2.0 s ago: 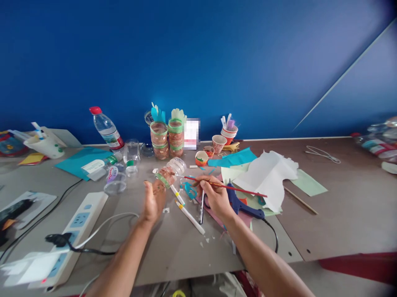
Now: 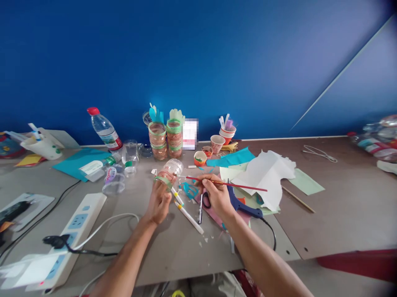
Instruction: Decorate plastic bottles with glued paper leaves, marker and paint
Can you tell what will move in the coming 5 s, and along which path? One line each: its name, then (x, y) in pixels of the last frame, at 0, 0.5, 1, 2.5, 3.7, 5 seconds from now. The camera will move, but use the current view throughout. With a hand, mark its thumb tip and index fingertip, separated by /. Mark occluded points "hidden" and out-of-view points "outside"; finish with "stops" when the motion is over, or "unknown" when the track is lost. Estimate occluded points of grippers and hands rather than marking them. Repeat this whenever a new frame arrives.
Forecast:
cut clear plastic bottle with green rim: (169, 173) (167, 173) (172, 175) (177, 179) (173, 175) (188, 185)
long red paintbrush: (221, 183) (222, 181) (224, 180) (227, 179) (234, 186) (228, 192)
left hand: (171, 188)/(173, 182) (173, 193)/(178, 179) (180, 197)/(182, 180) (187, 202)/(187, 182) (176, 204)/(181, 179) (177, 214)/(194, 200)
right hand: (202, 179)/(199, 180) (203, 179)/(200, 180) (207, 177)/(204, 178) (209, 176)/(206, 178) (215, 171)/(209, 167) (206, 179)/(204, 170)

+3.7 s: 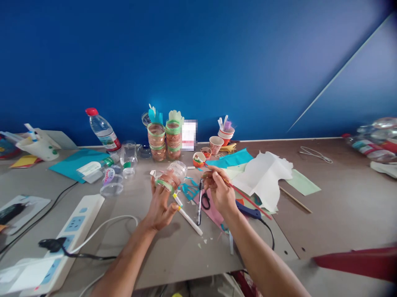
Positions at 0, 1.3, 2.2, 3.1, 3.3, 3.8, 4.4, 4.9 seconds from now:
cut clear plastic bottle with green rim: (172, 177) (187, 187) (175, 178) (170, 173) (168, 173) (164, 173) (171, 175) (167, 172)
long red paintbrush: (233, 187) (227, 193) (234, 189) (220, 190) (220, 190) (217, 190) (220, 189) (221, 186)
left hand: (175, 205)/(180, 180) (176, 216)/(193, 201) (153, 187)/(174, 184) (146, 182)/(168, 183) (143, 181)/(167, 182) (134, 175)/(161, 180) (169, 194)/(175, 185) (164, 193)/(176, 181)
right hand: (214, 172)/(208, 168) (205, 180)/(203, 171) (223, 172)/(212, 167) (201, 181)/(196, 187) (202, 181)/(197, 186) (200, 181)/(194, 186) (202, 180)/(197, 182) (204, 179)/(200, 182)

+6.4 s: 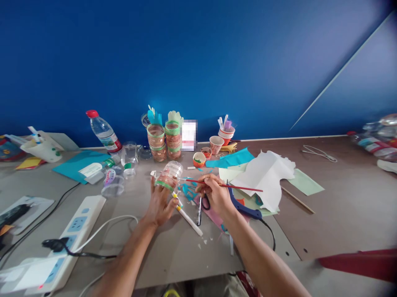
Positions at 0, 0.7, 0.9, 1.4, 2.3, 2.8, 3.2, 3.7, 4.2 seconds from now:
left hand: (175, 199)/(179, 181) (179, 198)/(179, 183) (182, 198)/(180, 183) (182, 198)/(179, 184) (178, 197)/(177, 180) (178, 197)/(177, 182) (179, 197)/(177, 182) (172, 195)/(177, 180) (163, 193)/(174, 181)
right hand: (204, 180)/(201, 182) (206, 180)/(202, 183) (205, 180)/(201, 182) (208, 178)/(204, 181) (202, 183)/(198, 184) (200, 187)/(196, 187) (201, 187)/(197, 188) (202, 185)/(198, 186) (199, 184)/(197, 186)

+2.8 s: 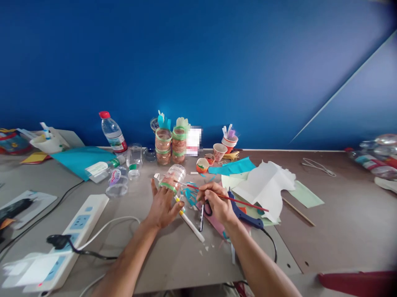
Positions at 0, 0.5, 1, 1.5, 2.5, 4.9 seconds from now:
left hand: (182, 200)/(181, 185) (182, 200)/(181, 186) (177, 198)/(181, 184) (169, 195)/(179, 184) (153, 187)/(174, 181) (155, 187)/(172, 182)

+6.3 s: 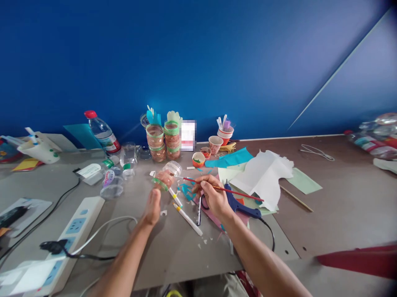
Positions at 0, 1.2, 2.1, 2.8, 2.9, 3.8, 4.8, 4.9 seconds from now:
cut clear plastic bottle with green rim: (167, 176) (167, 176) (168, 176) (172, 180) (177, 183) hidden (184, 183) (184, 183)
long red paintbrush: (219, 188) (219, 185) (219, 185) (230, 185) (227, 189) hidden hidden (224, 191)
left hand: (155, 188)/(169, 185) (178, 196)/(176, 180) (179, 196)/(177, 182) (180, 202)/(181, 182) (183, 210)/(187, 186) unknown
right hand: (201, 182)/(197, 183) (204, 182)/(200, 182) (204, 183)/(200, 184) (214, 169)/(205, 168) (210, 170)/(201, 170) unknown

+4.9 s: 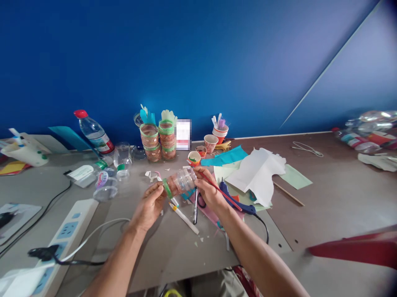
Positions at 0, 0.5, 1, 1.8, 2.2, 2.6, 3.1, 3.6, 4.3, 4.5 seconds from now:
cut clear plastic bottle with green rim: (179, 182) (168, 174) (163, 172) (160, 172) (160, 172) (161, 172) (164, 172) stops
left hand: (165, 185)/(170, 186) (158, 180)/(158, 180) (152, 178)/(152, 180) (147, 180)/(150, 173) (147, 180)/(149, 177) (148, 180)/(149, 177) (153, 178)/(153, 175) (156, 179)/(154, 181) (158, 181)/(156, 181) (159, 182)/(157, 181)
right hand: (196, 181)/(195, 171) (202, 175)/(201, 166) (200, 179)/(193, 181) (197, 181)/(191, 183) (195, 182)/(192, 186) (196, 182)/(190, 183) (196, 180)/(193, 183) (197, 181)/(192, 183) stops

